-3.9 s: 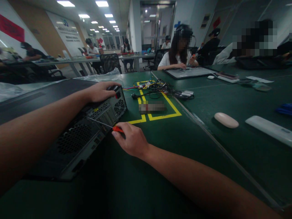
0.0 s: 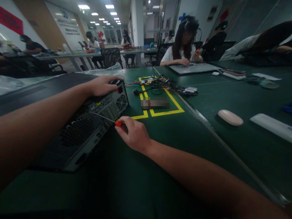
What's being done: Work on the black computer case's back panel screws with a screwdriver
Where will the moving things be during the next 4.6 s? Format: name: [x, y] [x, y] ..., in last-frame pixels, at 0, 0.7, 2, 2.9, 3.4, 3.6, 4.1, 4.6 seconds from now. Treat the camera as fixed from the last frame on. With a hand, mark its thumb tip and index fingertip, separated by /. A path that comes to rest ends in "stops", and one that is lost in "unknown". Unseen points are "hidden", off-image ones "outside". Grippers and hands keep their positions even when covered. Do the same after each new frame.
left hand: [119, 89]/[122, 80] [119, 88]/[121, 80] [118, 88]/[121, 80] [124, 85]/[124, 82] [123, 84]/[122, 81] [123, 84]/[123, 81] [119, 82]/[118, 79] [115, 83]/[112, 86]

